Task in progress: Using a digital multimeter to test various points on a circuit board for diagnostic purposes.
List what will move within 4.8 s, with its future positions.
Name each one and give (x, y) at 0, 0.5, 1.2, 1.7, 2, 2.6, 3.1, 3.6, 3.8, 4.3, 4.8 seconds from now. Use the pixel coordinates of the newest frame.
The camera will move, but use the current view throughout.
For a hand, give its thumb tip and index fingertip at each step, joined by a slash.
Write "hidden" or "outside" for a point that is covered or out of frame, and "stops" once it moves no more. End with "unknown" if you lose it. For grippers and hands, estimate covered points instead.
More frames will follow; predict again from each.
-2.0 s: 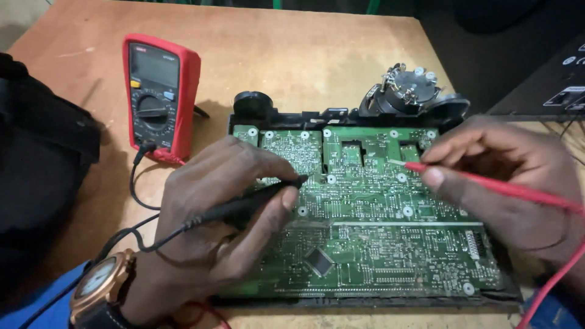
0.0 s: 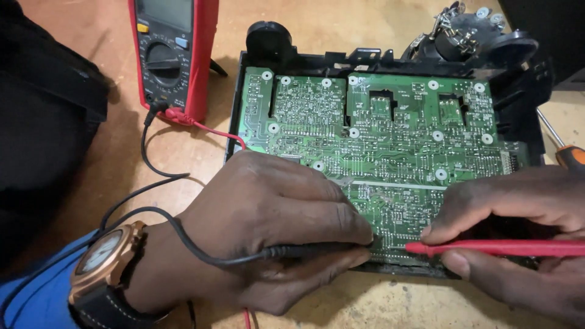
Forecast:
black multimeter probe: (315, 249) (320, 247) (319, 260) (320, 264) (322, 262) (327, 266) (325, 269) (328, 272) (330, 272) (334, 273) (334, 270)
red multimeter probe: (498, 248) (495, 250) (502, 235) (498, 235) (499, 236) (503, 232) stops
left hand: (370, 258)/(373, 242) (367, 258)/(364, 251) (365, 274)/(368, 264) (366, 276)/(366, 267) (366, 273)/(366, 265) (360, 275)/(365, 268) (360, 273)/(365, 265) (362, 280)/(373, 264) (363, 275)/(372, 262) (367, 278)/(374, 261) (368, 277)/(376, 262)
right hand: (436, 253)/(420, 246) (436, 255)/(422, 249) (439, 238)/(429, 235) (438, 237)/(427, 234) (436, 240)/(428, 237) (443, 236)/(434, 233) (441, 234)/(432, 234) (449, 230)/(440, 232) (446, 232)/(438, 232) (448, 233)/(435, 233) (444, 235)/(432, 235)

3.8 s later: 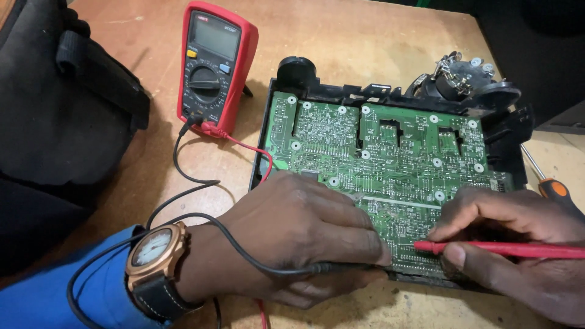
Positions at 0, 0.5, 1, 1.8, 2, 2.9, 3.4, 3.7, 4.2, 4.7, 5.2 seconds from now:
black multimeter probe: (347, 267) (351, 268) (351, 267) (350, 269) (352, 268) (422, 176) (437, 179) (437, 170) (434, 172) stops
red multimeter probe: (497, 249) (496, 249) (496, 249) (498, 251) (499, 252) (550, 176) (545, 184) (561, 202) (547, 213) (549, 213) (561, 211)
left hand: (378, 269)/(384, 261) (381, 272)/(385, 260) (381, 272)/(386, 262) (387, 267)/(383, 260) (388, 273)/(389, 259) (461, 190)/(469, 173) (475, 188)/(483, 171) (476, 177)/(474, 165) (465, 184)/(472, 168) (464, 182)/(471, 169) (456, 184)/(472, 169)
right hand: (443, 246)/(436, 247) (445, 247)/(433, 247) (442, 248)/(430, 248) (439, 248)/(434, 251) (442, 249)/(437, 251) (483, 176)/(484, 157) (491, 170)/(493, 161) (491, 192)/(496, 186) (485, 204)/(496, 200) (490, 199)/(504, 198) (493, 196)/(523, 202)

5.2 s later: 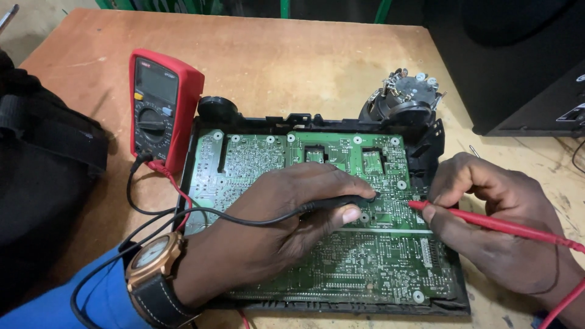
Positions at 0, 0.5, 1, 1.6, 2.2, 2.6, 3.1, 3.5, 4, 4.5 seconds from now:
black multimeter probe: (338, 202) (337, 208) (340, 205) (338, 205) (339, 206) (334, 204) (326, 202) (326, 203) (326, 206) (312, 197)
red multimeter probe: (479, 220) (480, 216) (479, 215) (476, 216) (476, 216) (465, 216) (463, 236) (456, 240) (455, 237) (458, 232)
left hand: (356, 212)/(378, 193) (349, 213)/(376, 196) (360, 218)/(377, 196) (357, 215)/(377, 197) (355, 216)/(374, 198) (360, 214)/(367, 200) (357, 206)/(359, 200) (354, 208)/(356, 202) (351, 209)/(355, 207) (352, 196)/(351, 200)
right hand: (422, 209)/(446, 214) (421, 208)/(446, 212) (423, 203)/(444, 210) (416, 207)/(439, 211) (417, 205)/(440, 213) (421, 201)/(421, 187) (411, 235)/(408, 217) (404, 235)/(404, 223) (405, 233)/(404, 223) (409, 227)/(406, 214)

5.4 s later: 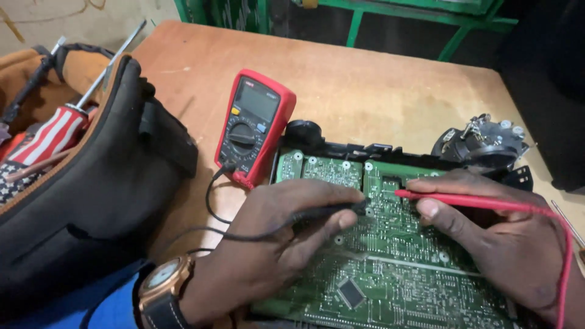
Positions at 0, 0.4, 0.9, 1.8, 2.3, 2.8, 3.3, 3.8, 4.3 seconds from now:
black multimeter probe: (329, 211) (334, 207) (335, 211) (330, 213) (327, 213) (262, 172) (218, 119) (209, 113) (228, 158)
red multimeter probe: (471, 201) (456, 189) (446, 187) (454, 196) (460, 202) (473, 188) (297, 74) (278, 77) (450, 159)
red digital multimeter: (253, 128) (253, 128) (253, 128) (253, 128) (253, 128) (253, 128) (248, 122) (237, 124) (237, 126)
left hand: (354, 216)/(364, 200) (352, 214)/(370, 177) (355, 215)/(372, 186) (352, 215)/(370, 184) (352, 217)/(370, 185) (292, 145)/(314, 107) (224, 109)/(218, 85) (222, 116)/(206, 88) (263, 151)/(276, 152)
right hand: (422, 204)/(408, 183) (425, 195)/(414, 160) (420, 191)/(404, 163) (425, 200)/(406, 174) (430, 203)/(411, 176) (440, 184)/(417, 157) (266, 105)/(265, 73) (255, 93)/(246, 64) (422, 143)/(392, 142)

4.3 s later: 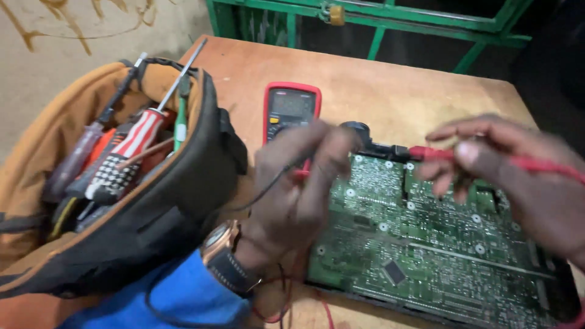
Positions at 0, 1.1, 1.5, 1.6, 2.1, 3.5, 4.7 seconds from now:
black multimeter probe: (309, 153) (358, 208) (358, 208) (358, 208) (369, 235) stops
red multimeter probe: (484, 159) (465, 223) (466, 223) (467, 222) (487, 227) (483, 254) (481, 240)
left hand: (344, 146)/(346, 149) (386, 209)/(383, 208) (387, 210)/(385, 209) (386, 209)/(384, 210) (397, 243)/(399, 240) (397, 240)/(402, 236) (395, 242)/(397, 242)
right hand: (460, 145)/(429, 145) (428, 221)/(423, 210) (428, 219)/(422, 212) (428, 219)/(422, 211) (436, 225)/(429, 222) (432, 246)/(422, 245) (433, 233)/(429, 231)

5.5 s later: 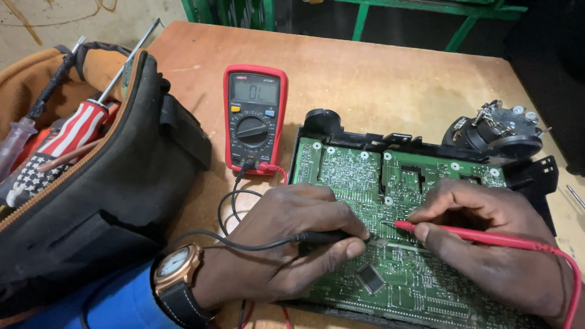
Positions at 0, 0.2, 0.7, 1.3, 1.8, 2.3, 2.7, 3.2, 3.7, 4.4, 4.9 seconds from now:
red multimeter probe: (468, 235) (468, 235) (468, 234) (467, 236) (468, 238) (475, 236) (472, 235) (472, 236) (480, 233) stops
left hand: (359, 243)/(366, 242) (358, 243)/(367, 243) (360, 242)/(366, 241) (361, 241)/(367, 241) (362, 242)/(368, 242) (367, 252)/(372, 244) stops
right hand: (415, 229)/(413, 228) (414, 229)/(413, 228) (417, 226)/(412, 226) (417, 227)/(416, 231) (414, 231)/(407, 230) (420, 227)/(401, 228) (417, 226)/(400, 227) (416, 226)/(400, 230) (419, 224)/(411, 226) (419, 224)/(408, 229) (418, 224)/(407, 229)

